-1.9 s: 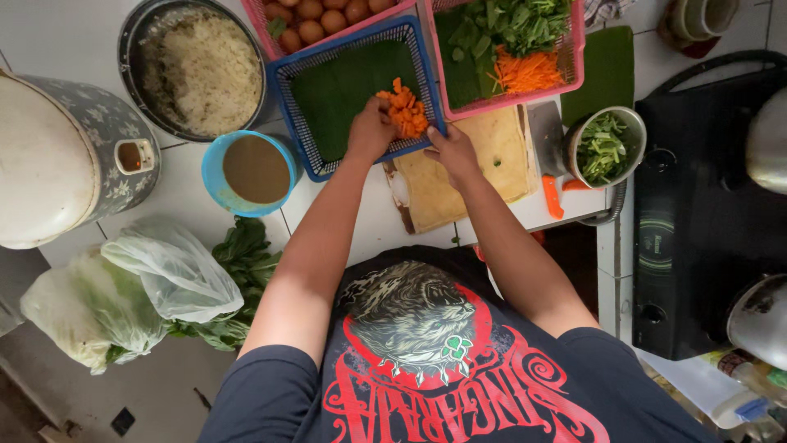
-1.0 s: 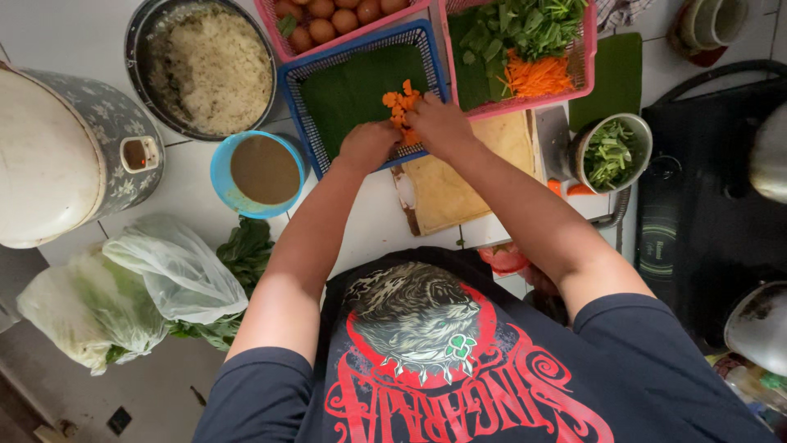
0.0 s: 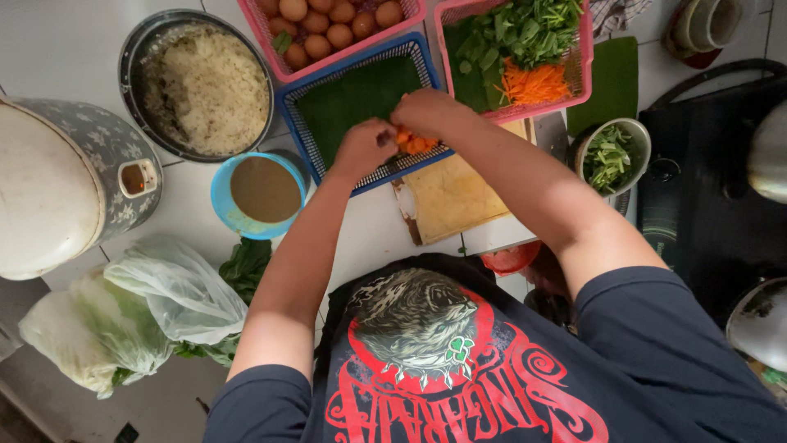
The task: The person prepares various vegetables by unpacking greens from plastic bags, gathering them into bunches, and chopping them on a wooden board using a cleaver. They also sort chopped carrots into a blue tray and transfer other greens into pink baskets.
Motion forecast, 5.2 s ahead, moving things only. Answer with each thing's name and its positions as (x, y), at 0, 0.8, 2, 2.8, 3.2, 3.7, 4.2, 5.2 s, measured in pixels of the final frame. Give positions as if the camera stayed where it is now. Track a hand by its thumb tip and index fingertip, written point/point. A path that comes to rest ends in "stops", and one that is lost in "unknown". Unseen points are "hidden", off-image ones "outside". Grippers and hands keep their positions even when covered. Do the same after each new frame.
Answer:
pile of carrot slices: (414, 140) (411, 127) (369, 174) stops
white plastic bag of leafy greens: (197, 298) (197, 298) (197, 298) (197, 298) (197, 298) (197, 298) (202, 288) (152, 337)
clear plastic bag of napa cabbages: (92, 332) (92, 332) (92, 332) (92, 332) (92, 332) (92, 332) (102, 320) (94, 329)
left hand: (396, 148)/(396, 139) (385, 139)/(395, 113) (216, 366)/(185, 367) (261, 406)/(243, 402) (209, 441)/(192, 439) (115, 432)/(103, 427) (97, 430)/(90, 425) (108, 408)/(109, 407)
right hand: (410, 124)/(405, 125) (455, 218)/(448, 210) (399, 327)/(399, 325) (463, 368)/(464, 366) (402, 409)/(404, 405) outside (196, 298)/(207, 292) (126, 418)/(120, 411)

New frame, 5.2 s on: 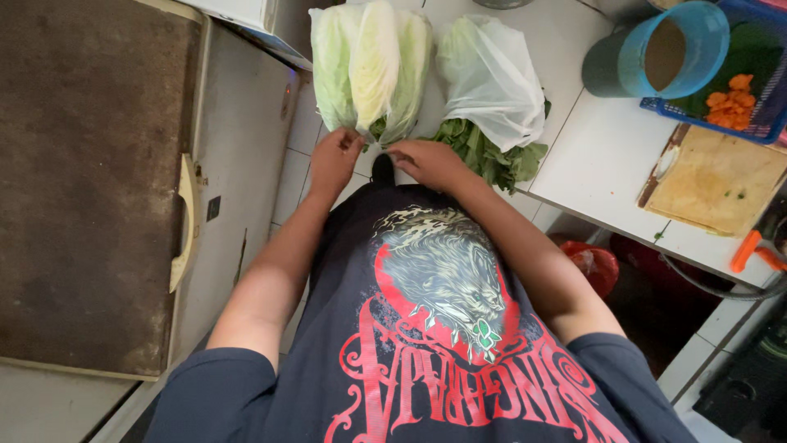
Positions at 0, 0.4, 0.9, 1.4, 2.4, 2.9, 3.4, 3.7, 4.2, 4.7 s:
cleaver with orange handle: (765, 225) (765, 225) (765, 225) (765, 225) (730, 292) (607, 177) (580, 175) (600, 185) (609, 183) (607, 165)
white plastic bag of leafy greens: (492, 105) (492, 105) (492, 105) (492, 105) (492, 105) (492, 105) (480, 101) (491, 87) (458, 95) (390, 107)
clear plastic bag of napa cabbages: (370, 71) (363, 69) (387, 49) (385, 42) (322, 44) (348, 51) (375, 48) stops
pale napa cabbage head: (375, 62) (367, 61) (386, 35) (396, 34) (322, 33) (355, 45) (390, 38) stops
left hand: (361, 142)/(355, 142) (368, 141)/(370, 140) (372, 113)/(370, 122) (375, 104)/(378, 118) (338, 115)/(343, 117) (365, 115)/(363, 131) (448, 125)/(430, 117) (523, 101)/(460, 56) (431, 95)/(418, 63) (325, 125)/(305, 88)
right hand: (400, 157)/(394, 147) (393, 158)/(387, 149) (570, 203)/(565, 191) (728, 234)/(734, 231) (701, 273)/(713, 280) (587, 212)/(582, 212) (567, 206)/(583, 202) (579, 215)/(594, 211) (586, 215)/(602, 210) (575, 204)/(604, 190)

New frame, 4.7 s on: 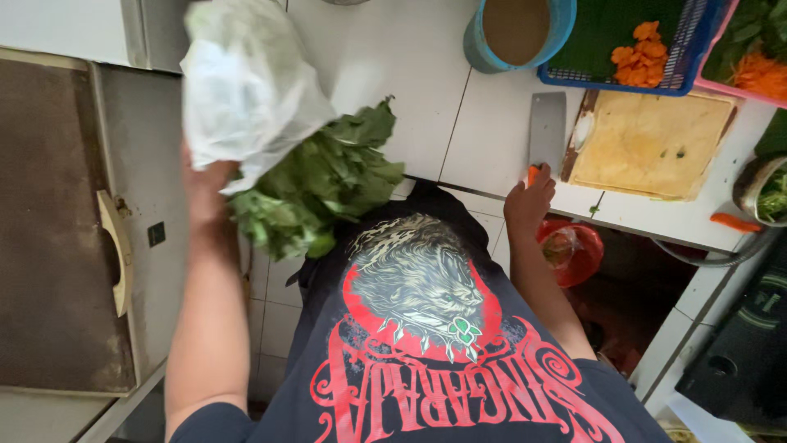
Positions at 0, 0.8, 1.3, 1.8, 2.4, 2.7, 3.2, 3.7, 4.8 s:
cleaver with orange handle: (545, 139) (545, 135) (545, 135) (546, 131) (553, 185) (518, 161) (391, 115) (331, 61) (499, 151)
white plastic bag of leafy greens: (277, 123) (402, 99) (418, 75) (440, 90) stops
clear plastic bag of napa cabbages: (268, 66) (268, 66) (268, 66) (294, 61) (294, 76) (308, 76) (335, 110) (319, 133) (294, 98)
pale napa cabbage head: (263, 56) (263, 56) (263, 56) (287, 55) (288, 72) (299, 61) hidden hidden (245, 57)
left hand: (237, 148)/(212, 115) (373, 97)/(361, 58) (407, 111)/(393, 79) (315, 139)/(319, 122) (330, 146)/(322, 141) (336, 122)/(327, 120) (332, 102)/(325, 101) (316, 106)/(316, 105) (259, 108)/(258, 104)
right hand: (520, 183)/(545, 165) (420, 75)/(417, 72) (480, 117)/(487, 110) (516, 184)/(539, 171) (528, 220)/(519, 223) (501, 206)/(495, 206) (413, 159)/(408, 166) (367, 105)/(377, 125) (512, 190)/(516, 187)

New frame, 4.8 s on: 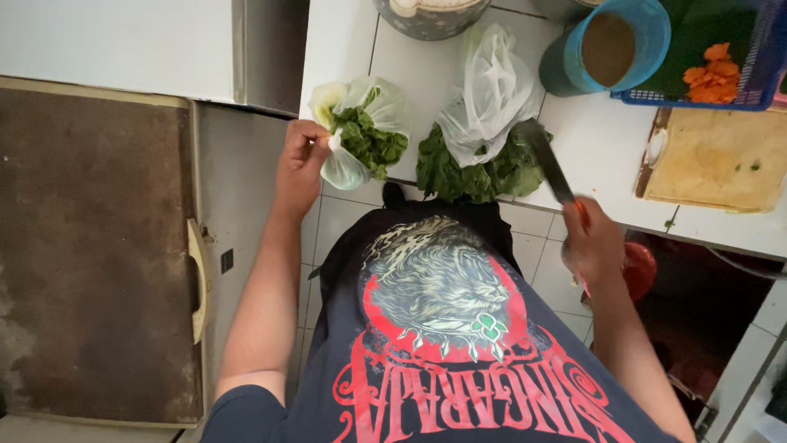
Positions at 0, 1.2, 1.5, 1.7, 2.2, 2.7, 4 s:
cleaver with orange handle: (550, 170) (551, 154) (551, 154) (551, 154) (551, 154) (551, 154) (578, 165)
clear plastic bag of napa cabbages: (359, 132) (369, 136) (367, 137) (365, 143) (355, 134) (367, 127) (428, 126)
pale napa cabbage head: (327, 101) (361, 130) (355, 130) (356, 121) (370, 126) (416, 132) (463, 182)
left hand: (327, 142)/(326, 139) (390, 196)/(390, 192) (380, 200)/(383, 197) (332, 165)/(330, 160) (334, 144)/(315, 155) (334, 126)/(314, 140) (506, 198)/(495, 163)
right hand: (564, 207)/(568, 204) (387, 166)/(399, 126) (374, 147)/(363, 103) (371, 130)/(357, 97) (391, 160)/(400, 117) (429, 153)/(446, 123) (572, 208)/(592, 197)

